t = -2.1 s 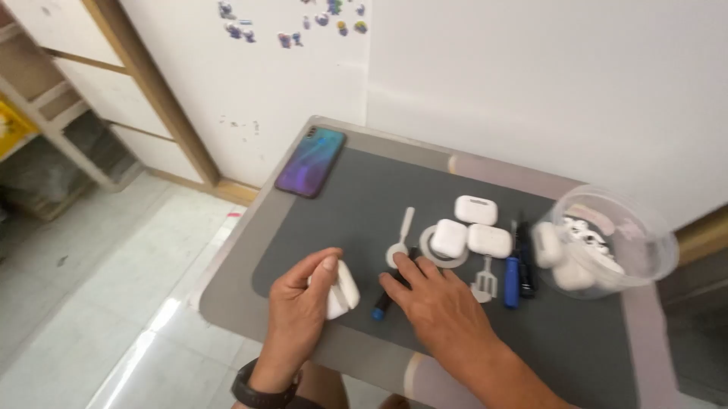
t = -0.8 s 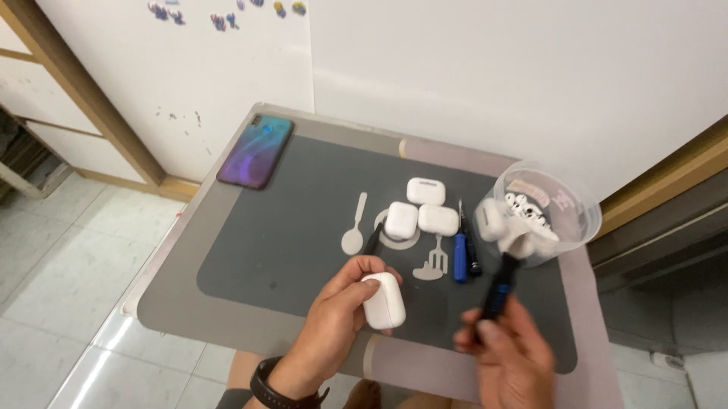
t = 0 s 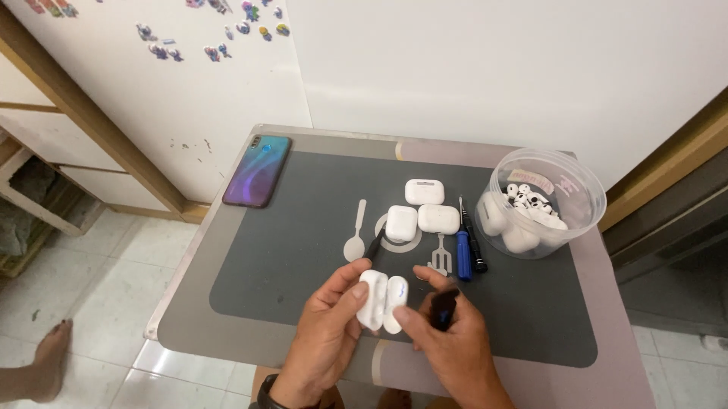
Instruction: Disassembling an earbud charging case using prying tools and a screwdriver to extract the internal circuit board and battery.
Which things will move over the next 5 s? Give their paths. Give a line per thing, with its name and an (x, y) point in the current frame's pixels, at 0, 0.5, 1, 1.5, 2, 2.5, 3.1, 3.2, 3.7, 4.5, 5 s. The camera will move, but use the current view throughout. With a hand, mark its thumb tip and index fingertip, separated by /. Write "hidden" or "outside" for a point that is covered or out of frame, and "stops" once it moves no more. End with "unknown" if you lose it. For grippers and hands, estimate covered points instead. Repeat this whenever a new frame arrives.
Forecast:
white charging case outer shell: (371, 300) (373, 298) (372, 296) (373, 296) (383, 300) (387, 299) (324, 287) (309, 274) (257, 252) stops
white charging case lid: (396, 303) (404, 295) (409, 288) (413, 289) (423, 294) (430, 291) (432, 293) (432, 293) (432, 293) (415, 319) (423, 309)
white inner frame of the case: hidden hidden hidden hidden hidden hidden (416, 292) (416, 292) (421, 295) (428, 301) (414, 291)
red circuit board: hidden hidden hidden hidden hidden hidden hidden hidden hidden (421, 294) (409, 284)
black pry tool with flat metal blade: (442, 307) (435, 326) (432, 326) (432, 330) (431, 331) (423, 313) (482, 328) (487, 330) (480, 305) (511, 303) (511, 303)
left hand: (363, 285)/(371, 264) (366, 285)/(371, 263) (367, 288)/(369, 265) (376, 294)/(370, 271) (394, 300)/(388, 278) (401, 297)/(382, 276) (321, 273)/(322, 254) (307, 259)/(310, 244) (379, 305)/(425, 293) (402, 307)/(416, 282) (403, 299)/(413, 284)
right hand: (400, 311)/(413, 271) (428, 335)/(424, 313) (417, 334)/(430, 339) (414, 339)/(429, 348) (412, 330)/(447, 355) (417, 320)/(436, 351) (476, 300)/(469, 330) (480, 305)/(471, 331) (458, 313)/(480, 264) (420, 306)/(424, 278) (423, 307)/(427, 277)

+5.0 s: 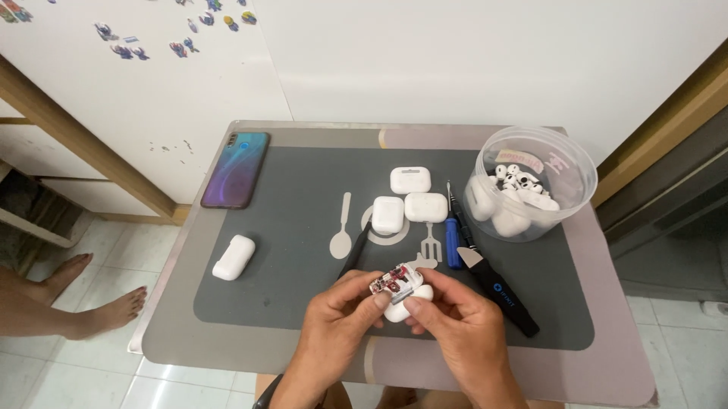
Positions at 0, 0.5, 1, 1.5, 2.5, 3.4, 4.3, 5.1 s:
white charging case lid: (409, 304) (409, 300) (442, 280) (285, 249) stops
white inner frame of the case: (399, 286) (395, 285) (403, 302) (398, 297) (389, 288) (414, 299) stops
red circuit board: (394, 279) (391, 283) (401, 303) (396, 298) (386, 288) (412, 296) stops
black precision screwdriver: (461, 222) (461, 222) (461, 222) (461, 222) (461, 222) (461, 227) (542, 285) (474, 285)
left hand: (386, 297)/(397, 280) (390, 306)/(391, 278) (404, 311)/(404, 298) (370, 304)/(379, 287) (375, 304)/(377, 280) (398, 307)/(402, 283) (395, 309)/(404, 285) (402, 308)/(406, 285)
right hand: (410, 302)/(413, 270) (412, 302)/(407, 297) (433, 287)/(444, 274) (314, 267)/(313, 245) (487, 294)/(489, 284) (479, 227)/(473, 210) (510, 270)/(501, 248) (460, 272)/(475, 242)

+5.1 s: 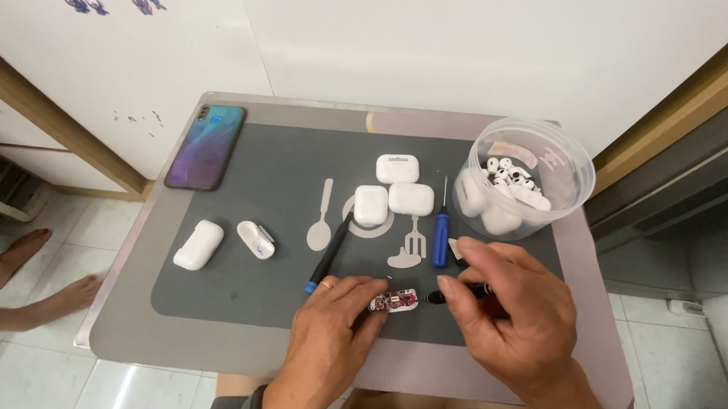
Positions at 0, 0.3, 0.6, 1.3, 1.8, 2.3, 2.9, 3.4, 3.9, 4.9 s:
black precision screwdriver: (461, 293) (457, 287) (463, 286) (465, 288) hidden hidden hidden hidden hidden (406, 313)
left hand: (381, 309)/(386, 285) (384, 308)/(388, 285) (385, 307)/(388, 283) (386, 307)/(389, 284) (383, 307)/(392, 289) (383, 308)/(387, 287) (381, 310)/(386, 288) (380, 311)/(387, 288) (381, 308)/(386, 286) (379, 308)/(374, 266)
right hand: (446, 277)/(466, 246) (443, 269)/(456, 249) (446, 264)/(457, 248) (446, 264)/(458, 252) (413, 287)/(401, 269) (419, 298)/(405, 277) (421, 285)/(413, 286) (420, 292)/(422, 266) (411, 302)/(397, 257) (427, 285)/(395, 265)

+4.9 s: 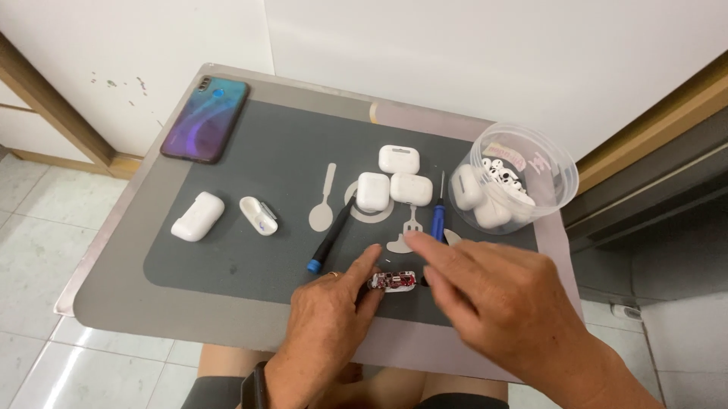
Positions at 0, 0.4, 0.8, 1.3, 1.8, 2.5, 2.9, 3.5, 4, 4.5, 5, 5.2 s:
white inner frame of the case: (395, 285) (395, 285) (397, 286) (397, 287) (397, 287) (411, 288) (407, 287) (400, 285) stops
black precision screwdriver: (430, 279) (437, 282) (435, 285) (428, 287) (437, 277) (469, 298) (486, 308) (515, 297) (454, 295) (444, 295) (444, 293) (433, 292)
left hand: (375, 290)/(374, 249) (373, 289)/(381, 260) (372, 288)/(383, 267) (373, 286)/(381, 270) (374, 289)/(383, 271) (416, 301)/(417, 279) (420, 286)/(423, 285) (379, 294)/(371, 248) (374, 298)/(385, 260) (378, 299)/(388, 267) stops
right hand: (439, 262)/(413, 240) (434, 283)/(408, 240) (436, 272)/(416, 238) (430, 278)/(406, 251) (425, 286)/(405, 248) (468, 301)/(474, 251) (484, 311)/(502, 268) (521, 310)/(542, 265) (459, 282)/(462, 248) (440, 283)/(444, 250) (436, 285)/(437, 247) (433, 282)/(430, 253)

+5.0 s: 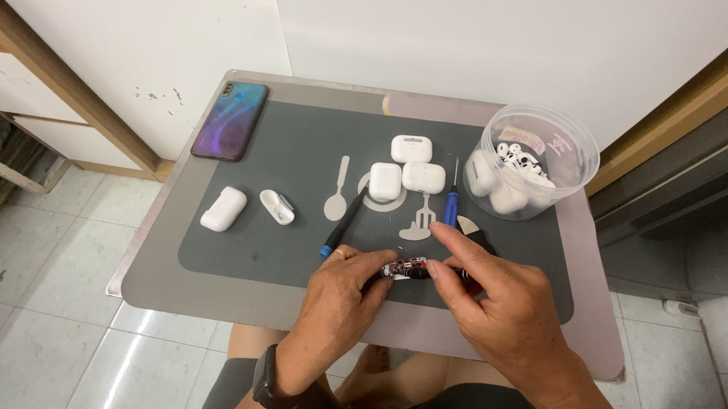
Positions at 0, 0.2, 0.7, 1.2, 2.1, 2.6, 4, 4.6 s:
black precision screwdriver: (444, 272) (432, 270) hidden hidden hidden hidden (369, 266) (464, 253)
left hand: (388, 280)/(397, 255) (390, 280)/(395, 255) (389, 269)/(389, 279) (390, 272)/(388, 278) (379, 269)/(387, 279) (378, 271)/(392, 261) (388, 274)/(392, 268) (383, 269)/(387, 267)
right hand: (437, 265)/(435, 227) (433, 262)/(427, 232) (404, 263)/(359, 237) (399, 266)/(345, 242) (364, 253)/(403, 254) (379, 263)/(351, 222) (407, 267)/(359, 214) (453, 259)/(447, 203)

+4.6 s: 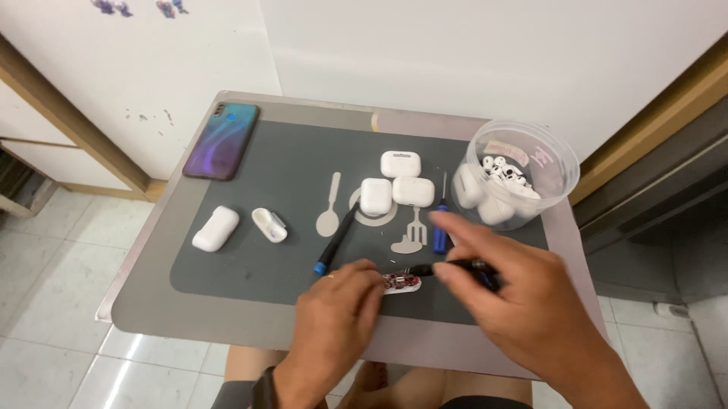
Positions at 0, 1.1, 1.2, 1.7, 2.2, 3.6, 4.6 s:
red circuit board: (398, 281) (403, 274) (399, 274) (393, 270) (380, 269) (240, 233) (240, 233)
small silver battery: hidden hidden hidden hidden (400, 269) (401, 288) hidden
black precision screwdriver: (453, 270) (469, 283) (456, 283) (394, 291) stops
left hand: (377, 285)/(381, 283) (401, 281)/(400, 267) (397, 283)/(402, 272) (380, 277)/(396, 266) (371, 270)/(390, 266) (398, 308)/(394, 263) (390, 295)/(392, 287)
right hand: (444, 273)/(437, 219) (451, 298)/(457, 285) (431, 298)/(446, 278) (403, 289)/(411, 258) (409, 290)/(414, 257) (416, 302)/(412, 282) (421, 300)/(417, 274)

